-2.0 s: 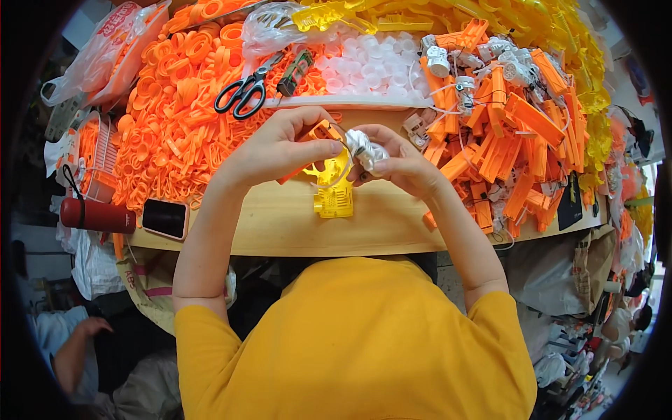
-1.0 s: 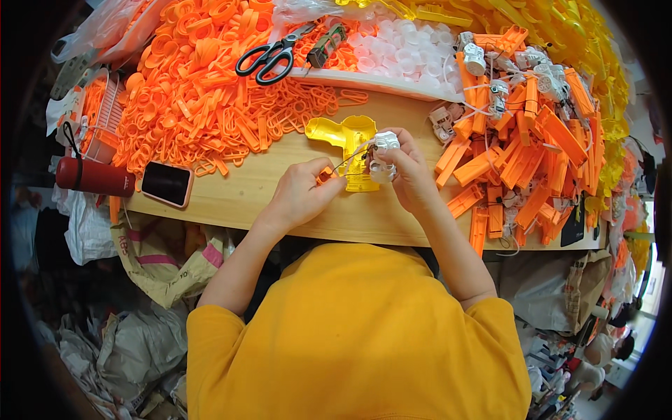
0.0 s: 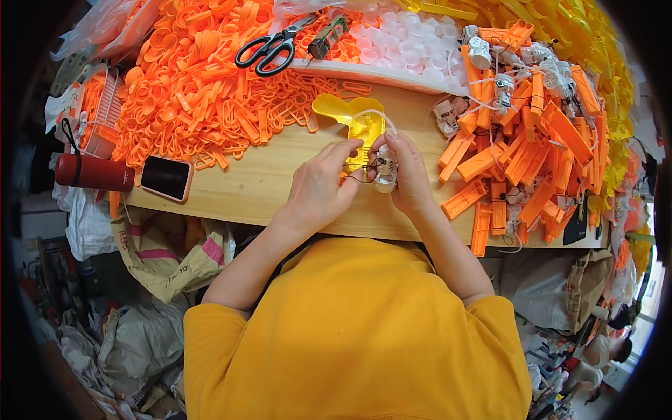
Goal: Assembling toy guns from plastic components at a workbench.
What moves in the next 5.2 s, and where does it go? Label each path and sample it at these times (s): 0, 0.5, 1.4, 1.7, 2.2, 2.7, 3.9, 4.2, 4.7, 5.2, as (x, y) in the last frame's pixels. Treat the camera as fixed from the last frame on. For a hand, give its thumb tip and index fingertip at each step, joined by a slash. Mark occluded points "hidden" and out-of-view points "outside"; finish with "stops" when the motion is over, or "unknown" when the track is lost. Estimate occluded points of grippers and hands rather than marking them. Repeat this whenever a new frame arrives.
yellow toy gun shell half: (359, 122) (359, 122) (359, 122) (359, 122) (359, 122) (359, 122) (384, 143) (373, 137) (381, 128) (378, 160)
white motor mechanism with tube: (385, 168) (400, 164) (370, 116) (389, 131) (384, 142) (382, 143) (356, 125) (344, 110) (336, 109) (371, 110)
orange wired battery holder: (337, 216) (320, 229) (303, 173) (300, 179) (297, 181) (282, 174) (312, 206) (324, 203) (335, 193) (336, 200)
left hand: (358, 172)/(357, 148) (373, 179)/(378, 176) (350, 120)/(343, 120) (354, 137)/(349, 134) (352, 142)/(349, 136) (352, 149)/(354, 143) (356, 139)/(343, 112) (350, 125)/(333, 104) (351, 122)/(332, 98) (383, 123)/(369, 104)
right hand: (390, 132)/(377, 145) (399, 136)/(384, 123) (341, 85)/(340, 69) (384, 123)/(379, 116) (385, 141)/(383, 125) (383, 144)/(381, 126) (375, 175)/(410, 124) (348, 166)/(393, 114) (368, 142)/(397, 105) (374, 159)/(392, 109)

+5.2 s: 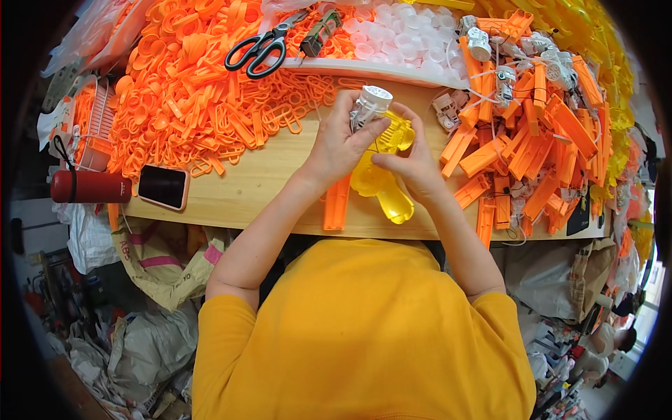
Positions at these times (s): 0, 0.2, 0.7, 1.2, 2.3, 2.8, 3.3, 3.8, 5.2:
yellow toy gun shell half: (379, 163) (373, 166) (391, 157) (394, 161) (396, 161) (398, 168) (385, 172) (351, 154) (349, 150)
white motor mechanism with tube: (369, 107) (363, 108) (366, 124) (375, 136) (379, 143) (398, 137) (410, 137) (369, 145) (361, 146)
orange wired battery holder: (337, 202) (332, 199) (340, 200) (344, 210) (354, 207) (355, 206) (275, 158) stops
left hand: (382, 120)/(367, 102) (380, 122)/(366, 105) (376, 148)/(370, 116) (378, 161)/(373, 122) (374, 161)/(375, 125) (376, 157)/(384, 123) (296, 155)/(293, 145) (349, 162)/(345, 141) (343, 144)/(339, 143)
right hand: (374, 158)/(390, 105) (366, 158)/(389, 107) (383, 158)/(409, 108) (376, 167)/(403, 110) (365, 173)/(393, 119) (378, 145)/(398, 121) (415, 130)/(416, 118) (377, 150)/(386, 131) (365, 160)/(372, 147)

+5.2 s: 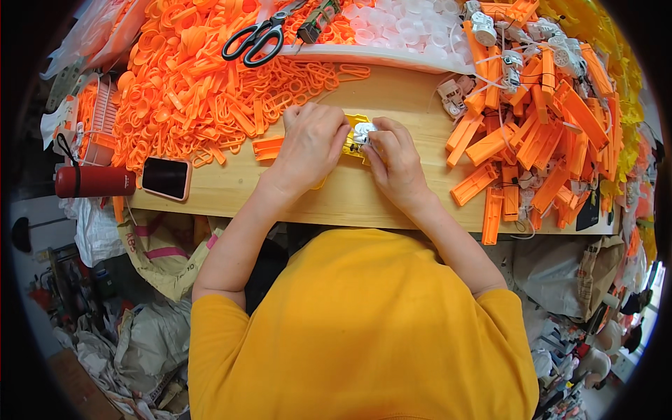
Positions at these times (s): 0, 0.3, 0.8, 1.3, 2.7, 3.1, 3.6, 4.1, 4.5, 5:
yellow toy gun shell half: (350, 136) (347, 131) (335, 138) (348, 129) (345, 134) (348, 126) (355, 130) (346, 128) (334, 123) (334, 123)
white motor mechanism with tube: (364, 133) (365, 133) (367, 136) (375, 134) (377, 135) (376, 134) (375, 135) (369, 123) stops
orange wired battery holder: (271, 148) (271, 148) (271, 148) (271, 148) (330, 154) (342, 137) (344, 130) (336, 144) (331, 139) (331, 139)
left hand: (345, 131)/(341, 130) (343, 138)/(336, 143) (362, 182)/(362, 180) (351, 151)/(351, 144) (334, 147)/(320, 124) (341, 147)/(340, 120) (343, 142)/(339, 115) (336, 140)/(338, 111) (340, 24)/(339, 21) (342, 23)/(342, 18)
right hand: (368, 148)/(375, 134) (369, 147)/(374, 134) (364, 149)/(375, 134) (374, 149)/(384, 133) (377, 149)/(385, 136) (376, 149)/(384, 135) (375, 149)/(383, 135) (373, 138)/(379, 122) (370, 134)/(375, 119) (369, 135)/(374, 119)

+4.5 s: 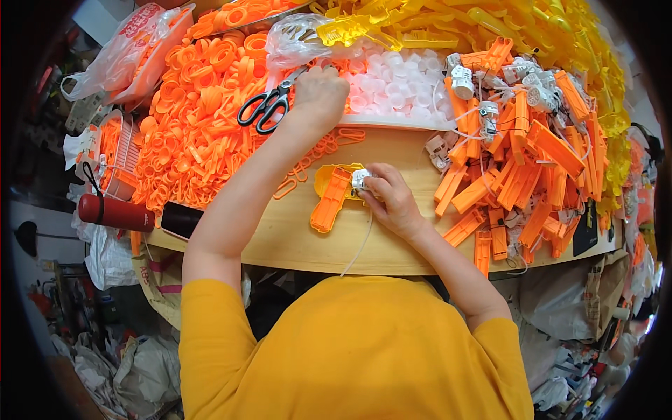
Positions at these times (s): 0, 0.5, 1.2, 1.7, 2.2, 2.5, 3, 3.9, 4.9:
yellow toy gun shell half: (334, 184) (334, 183) (339, 177) (332, 172) (331, 172) (331, 171) (339, 175) (353, 186) (350, 184)
white motor mechanism with tube: (362, 181) (362, 180) (361, 173) (359, 172) (360, 172) (359, 171) (365, 166) (380, 165) (378, 167)
orange wired battery holder: (331, 198) (331, 198) (331, 198) (331, 198) (331, 198) (331, 198) (331, 198) (360, 202) (355, 201)
orange ring trigger: hidden hidden (342, 178) (347, 196) (351, 197) (350, 196) (357, 191) (375, 194) hidden
green camouflage lighter: (319, 89) (319, 89) (319, 89) (319, 89) (319, 89) (319, 89) (327, 79) (319, 134) (329, 81)
left hand: (338, 91)/(336, 88) (339, 91)/(339, 86) (339, 189)/(335, 182) (344, 206)/(346, 199) (348, 207)/(351, 199) (346, 206)/(348, 198) (326, 90)/(307, 83) (347, 133)/(333, 142) (349, 92)/(323, 85)
right hand: (366, 192)/(369, 179) (365, 193)/(368, 179) (366, 185)/(369, 172) (365, 184)/(367, 172) (364, 184)/(368, 173) (364, 185)/(367, 172) (374, 176)/(373, 163) (372, 207)/(380, 200) (364, 208)/(375, 203)

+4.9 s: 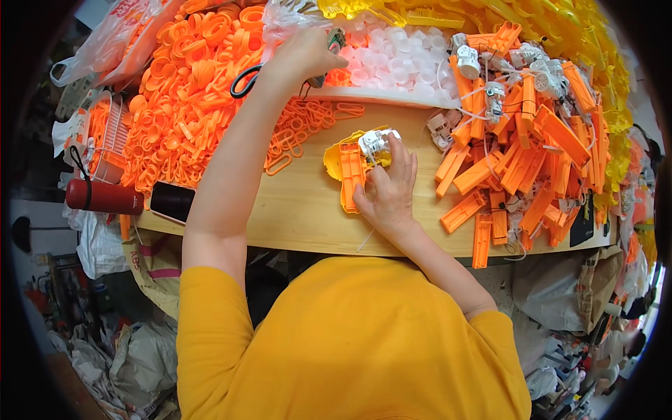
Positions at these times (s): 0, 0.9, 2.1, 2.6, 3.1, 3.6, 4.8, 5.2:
yellow toy gun shell half: (348, 160) (338, 145) (338, 145) (338, 145) (336, 141) (334, 158) (336, 149) (336, 149)
white motor mechanism with tube: (378, 143) (372, 133) (372, 133) (372, 133) (371, 132) (368, 151) stops
orange wired battery holder: (353, 177) (337, 158) (337, 158) (337, 158) (338, 143) (335, 162) stops
black-handled scissors: (250, 81) (256, 96) (274, 228) (270, 80) (264, 81) stops
left hand: (350, 65)/(321, 57) (251, 112)/(239, 93) (274, 255)/(281, 219) (271, 82)/(263, 72) (355, 195)/(356, 188) (348, 214)/(348, 209) (372, 170)/(370, 165) (374, 172)/(372, 168)
right hand: (363, 185)/(374, 180) (371, 186)/(379, 183) (424, 268)/(427, 262) (394, 81)/(404, 82) (403, 70)/(410, 77) (420, 74)/(423, 80) (392, 173)/(391, 150) (392, 175)/(391, 150)

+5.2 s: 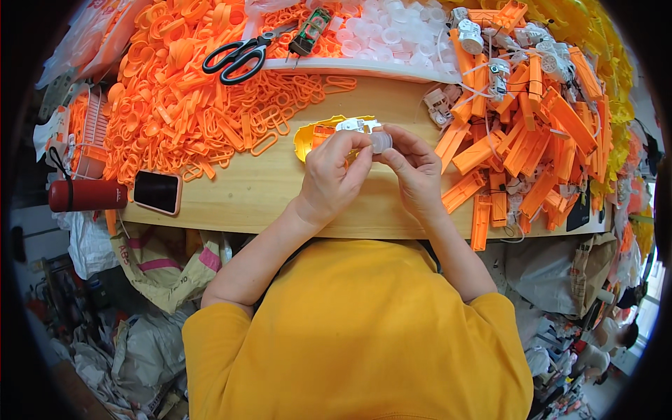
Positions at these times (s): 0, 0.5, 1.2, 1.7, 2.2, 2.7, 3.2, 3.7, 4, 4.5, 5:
translucent white plastic cap: (380, 141) (375, 140) (366, 166) (366, 165) (363, 160) (372, 155) (372, 156) (368, 163) (368, 170) (361, 163) (338, 143)
left hand: (368, 150)/(366, 146) (373, 158)/(370, 131) (360, 176)/(367, 151) (360, 174)/(365, 153) (356, 167)/(361, 146) (360, 160)/(360, 150) (360, 160)/(363, 156) (369, 172)/(369, 148) (368, 181)/(370, 156) (360, 175)/(362, 150) (341, 159)/(341, 132)
right hand: (388, 154)/(386, 127) (374, 154)/(386, 134) (369, 167)/(368, 163) (367, 163)/(366, 164) (366, 165)/(363, 155) (381, 158)/(375, 149) (379, 161)/(374, 151) (380, 158)/(371, 154) (374, 170)/(369, 167) (382, 165)/(384, 167) (398, 139)/(381, 108)

